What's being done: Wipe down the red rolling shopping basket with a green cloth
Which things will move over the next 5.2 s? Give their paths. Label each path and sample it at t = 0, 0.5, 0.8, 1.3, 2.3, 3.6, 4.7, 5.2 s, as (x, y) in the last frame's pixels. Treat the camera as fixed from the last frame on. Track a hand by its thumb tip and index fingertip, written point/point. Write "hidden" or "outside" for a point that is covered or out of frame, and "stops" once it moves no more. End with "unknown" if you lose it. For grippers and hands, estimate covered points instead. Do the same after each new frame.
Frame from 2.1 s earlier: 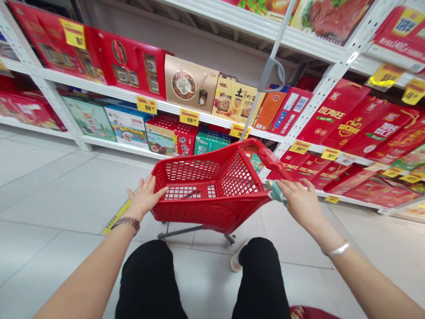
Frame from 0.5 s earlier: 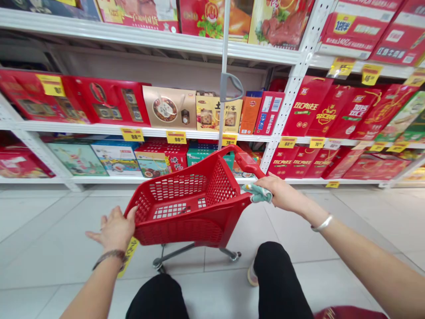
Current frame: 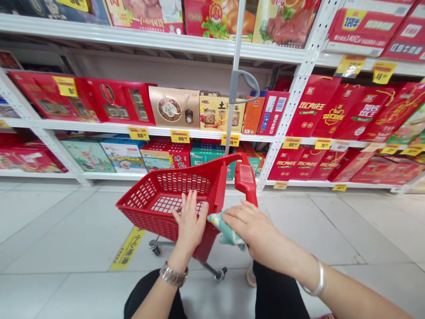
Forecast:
red rolling shopping basket: (183, 204) (174, 204) (172, 201) (168, 195) (171, 195) (195, 194) (223, 192) (215, 199)
green patterned cloth: (227, 229) (243, 215) (242, 201) (198, 228) (183, 217) (227, 228) (228, 219) (227, 213)
left hand: (201, 204)/(195, 191) (201, 209)/(187, 192) (199, 204)/(188, 187) (176, 201)/(174, 188) (150, 220)/(157, 194) (112, 194)/(102, 189) (189, 206)/(185, 190) (161, 201)/(163, 188)
right hand: (245, 232)/(218, 222) (258, 214)/(231, 208) (253, 203)/(230, 196) (211, 228)/(186, 225) (200, 219)/(175, 205) (243, 234)/(220, 216) (236, 225)/(225, 203) (235, 222)/(223, 204)

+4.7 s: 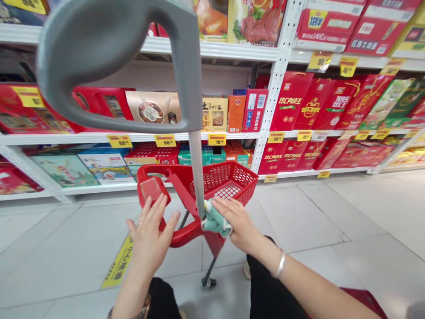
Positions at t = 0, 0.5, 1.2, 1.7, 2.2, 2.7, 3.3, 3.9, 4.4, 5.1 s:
red rolling shopping basket: (209, 193) (204, 201) (193, 205) (194, 203) (193, 202) (189, 203) (193, 204) (190, 204) (186, 205) (179, 203)
green patterned cloth: (216, 219) (217, 213) (228, 197) (182, 229) (189, 225) (236, 198) (203, 218) (222, 209) (200, 219) (227, 206)
left hand: (175, 212)/(171, 196) (145, 210)/(148, 196) (127, 215)/(127, 195) (122, 217)/(131, 201) (159, 222)/(151, 229) (155, 217)/(125, 204) (149, 222)/(135, 206) (148, 223)/(123, 208) (144, 230)/(146, 206) (178, 226)/(187, 208)
right hand: (225, 224)/(211, 204) (226, 220)/(212, 204) (231, 201)/(223, 190) (193, 234)/(174, 220) (200, 228)/(184, 215) (242, 201)/(232, 192) (211, 220)/(198, 210) (230, 211)/(218, 200) (209, 221)/(195, 211) (231, 209)/(222, 199)

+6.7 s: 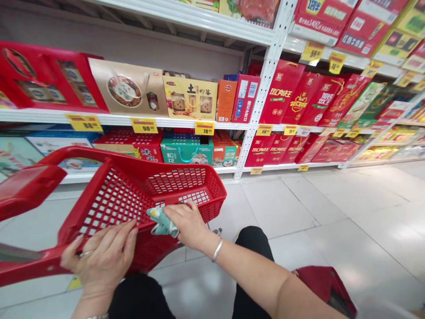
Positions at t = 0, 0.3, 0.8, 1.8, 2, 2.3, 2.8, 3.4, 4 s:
red rolling shopping basket: (143, 204) (146, 203) (149, 206) (156, 204) (153, 202) (149, 202) (150, 206) (150, 210) (156, 214)
green patterned cloth: (163, 222) (204, 203) (215, 209) (219, 218) (189, 245) (182, 264) (218, 221) (191, 268) (218, 236)
left hand: (128, 231)/(135, 218) (127, 229)/(133, 218) (122, 220)/(126, 220) (131, 215)/(126, 198) (130, 217)/(124, 198) unknown
right hand: (171, 228)/(160, 213) (209, 208)/(200, 197) (222, 213)/(211, 204) (232, 225)/(213, 211) (205, 247)/(183, 232) (200, 268)/(176, 257) (232, 228)/(211, 217) (203, 268)/(182, 265) (234, 236)/(211, 231)

